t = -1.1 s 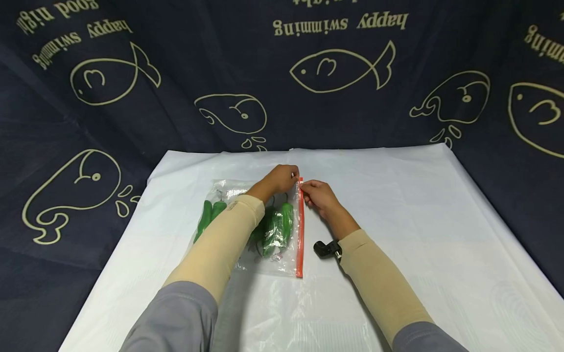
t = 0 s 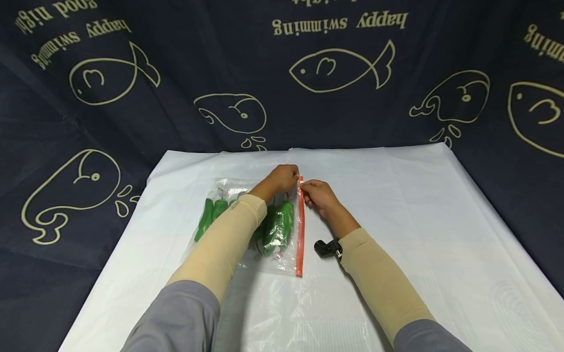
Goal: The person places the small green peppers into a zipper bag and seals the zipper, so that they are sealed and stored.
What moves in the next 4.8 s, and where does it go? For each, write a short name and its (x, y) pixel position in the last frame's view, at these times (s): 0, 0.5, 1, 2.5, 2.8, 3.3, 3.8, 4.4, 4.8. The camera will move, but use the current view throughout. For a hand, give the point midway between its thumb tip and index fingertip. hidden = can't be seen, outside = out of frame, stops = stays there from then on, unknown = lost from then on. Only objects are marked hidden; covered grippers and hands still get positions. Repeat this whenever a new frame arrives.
right hand: (301, 187) (301, 187) (300, 190) (299, 211) (299, 216) (298, 225) (299, 233) (302, 243) (305, 251)

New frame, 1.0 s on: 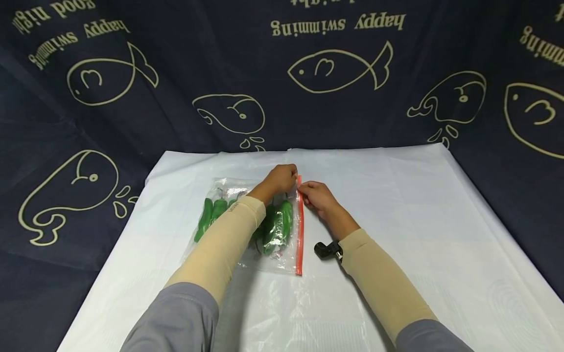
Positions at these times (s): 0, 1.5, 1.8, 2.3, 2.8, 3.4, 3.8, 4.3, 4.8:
right hand: (299, 190) (298, 211) (298, 216) (297, 225) (298, 233) (301, 243) (304, 251) (308, 260) (314, 269)

